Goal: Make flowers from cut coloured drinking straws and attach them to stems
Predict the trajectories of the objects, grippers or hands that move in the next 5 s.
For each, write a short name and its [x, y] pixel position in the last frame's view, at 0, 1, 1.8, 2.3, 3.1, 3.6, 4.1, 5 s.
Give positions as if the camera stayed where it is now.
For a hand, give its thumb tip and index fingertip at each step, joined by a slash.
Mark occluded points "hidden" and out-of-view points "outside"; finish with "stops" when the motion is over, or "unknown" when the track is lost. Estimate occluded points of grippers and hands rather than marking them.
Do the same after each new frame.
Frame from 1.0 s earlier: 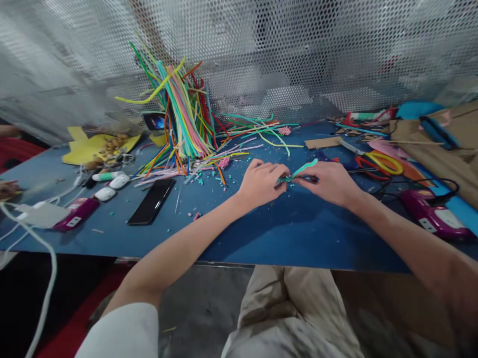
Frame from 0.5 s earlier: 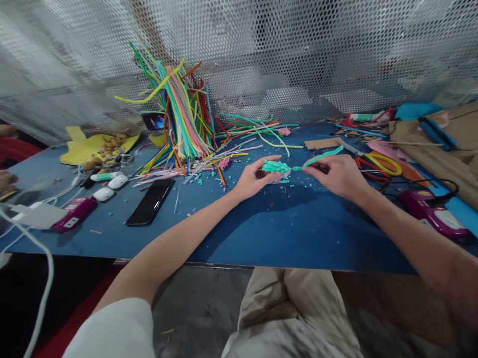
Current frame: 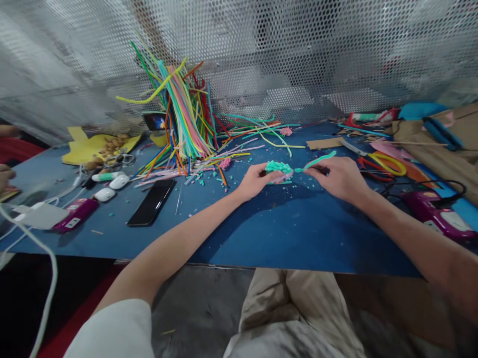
green and pink flower with green stem: [284, 170] [284, 171] [283, 173] [284, 173] [285, 166] [292, 202] [288, 210] [295, 202]
left hand: [282, 174]/[282, 177] [282, 175]/[284, 176] [284, 176]/[286, 178] [284, 177]/[284, 181] [276, 190]/[274, 147] [305, 234]/[312, 175] [315, 235]/[309, 214] unknown
right hand: [307, 171]/[308, 172] [305, 173]/[306, 176] [300, 174]/[301, 178] [299, 175]/[299, 175] [305, 171]/[308, 175] [302, 193]/[298, 190] [298, 196]/[294, 197] [304, 196]/[301, 200]

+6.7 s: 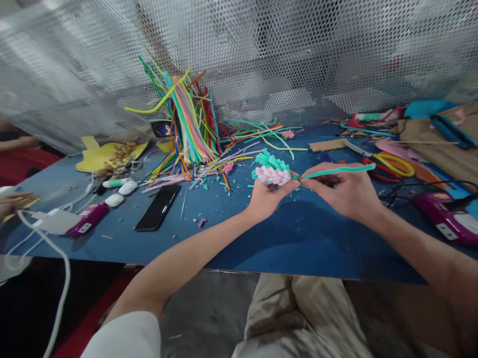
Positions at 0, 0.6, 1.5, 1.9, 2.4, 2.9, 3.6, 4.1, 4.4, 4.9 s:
green and pink flower with green stem: [278, 173] [276, 172] [280, 168] [293, 184] [295, 186] [285, 200] [293, 187] [300, 184] [296, 185] [281, 203]
left hand: [300, 184]/[297, 180] [301, 187]/[299, 182] [304, 183]/[305, 191] [296, 191]/[294, 182] [293, 190]/[292, 188] [297, 189]/[294, 200] [291, 190]/[289, 187] [293, 189]/[292, 188] [293, 190]/[293, 188] [297, 191]/[296, 197]
right hand: [304, 182]/[303, 183] [302, 189]/[301, 194] [308, 174]/[305, 174] [307, 181]/[306, 181] [304, 187]/[300, 186] [309, 192]/[300, 189] unknown

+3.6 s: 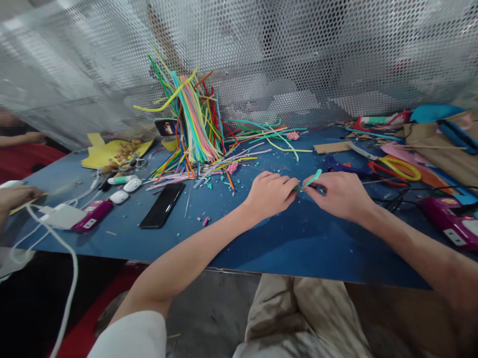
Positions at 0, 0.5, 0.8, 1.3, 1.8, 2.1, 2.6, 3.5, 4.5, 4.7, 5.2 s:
green and pink flower with green stem: [298, 188] [305, 185] [301, 186] [286, 203] [283, 203] [291, 193] [303, 184] [283, 198] [291, 186] [296, 187] [300, 182]
left hand: [297, 191]/[294, 188] [298, 190]/[297, 189] [299, 191]/[298, 189] [303, 192]/[302, 198] [301, 193]/[300, 201] [299, 186]/[292, 182] [299, 187]/[298, 184] [299, 187]/[298, 193] [300, 189]/[298, 189] [299, 191]/[296, 185] [294, 186]/[294, 187]

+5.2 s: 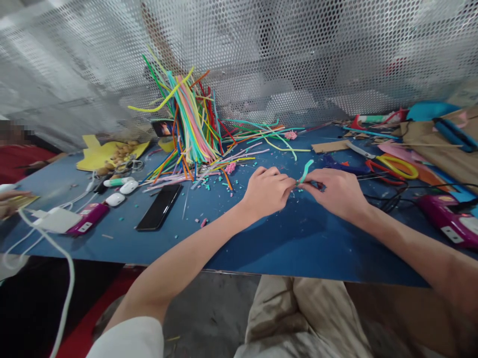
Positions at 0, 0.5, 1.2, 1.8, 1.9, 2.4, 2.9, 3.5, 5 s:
green and pink flower with green stem: [298, 182] [283, 204] [292, 188] [297, 182] [296, 183] [279, 210] [297, 182] stops
left hand: [292, 186]/[292, 187] [298, 196]/[297, 204] [294, 192]/[290, 188] [291, 187]/[293, 187] [292, 187]/[293, 189] [298, 199]/[299, 208] [295, 186]/[294, 182] [292, 187]/[295, 189] [295, 188]/[295, 186]
right hand: [303, 185]/[305, 185] [310, 188]/[302, 189] [304, 185]/[304, 185] [304, 184]/[304, 184] [305, 184]/[304, 184] [314, 192]/[301, 196] [307, 179]/[307, 179] [307, 186]/[303, 184] [305, 184]/[305, 183]

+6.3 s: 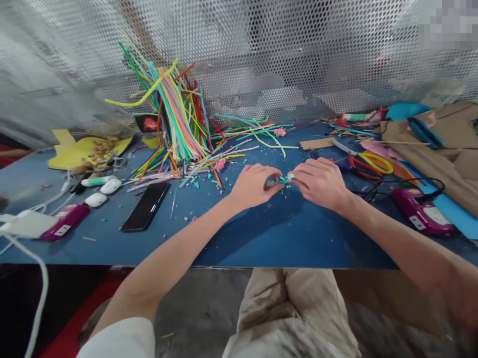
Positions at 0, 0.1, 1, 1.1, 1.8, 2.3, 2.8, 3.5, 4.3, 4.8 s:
green and pink flower with green stem: [283, 180] [280, 181] [272, 197] [270, 197] [287, 186] [283, 188] [271, 201] [289, 179] [279, 187] [266, 204]
left hand: [284, 186]/[283, 182] [282, 184]/[282, 177] [284, 187]/[286, 190] [285, 187]/[286, 193] [285, 190]/[283, 186] [281, 187]/[284, 191] [288, 192]/[286, 199] [279, 183]/[284, 184] [283, 186]/[286, 185] [286, 196]/[283, 201]
right hand: [294, 179]/[290, 179] [293, 177]/[292, 177] [297, 183]/[293, 183] [300, 184]/[294, 183] [293, 184]/[294, 183] [296, 188]/[290, 186] [302, 188]/[291, 187] [292, 181]/[292, 182] [298, 186]/[288, 187] [297, 188]/[287, 189]

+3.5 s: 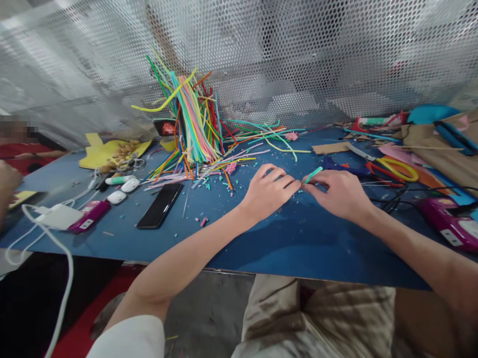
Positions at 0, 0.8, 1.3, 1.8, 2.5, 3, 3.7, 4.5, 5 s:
green and pink flower with green stem: [302, 183] [291, 190] [278, 207] [300, 183] [285, 198] [280, 209] [273, 163] [252, 101] [325, 150]
left hand: [292, 187]/[297, 187] [295, 189]/[298, 189] [299, 200]/[295, 205] [290, 188]/[293, 188] [298, 192]/[296, 198] [303, 201]/[298, 205] [286, 179]/[283, 179] [270, 135]/[279, 137] [290, 158]/[295, 153]
right hand: [306, 185]/[305, 186] [312, 190]/[301, 190] [310, 192]/[300, 193] [304, 186]/[305, 187] [311, 186]/[304, 187] [317, 190]/[305, 192] [325, 163]/[321, 163] [305, 188]/[303, 194] [337, 160]/[325, 139]

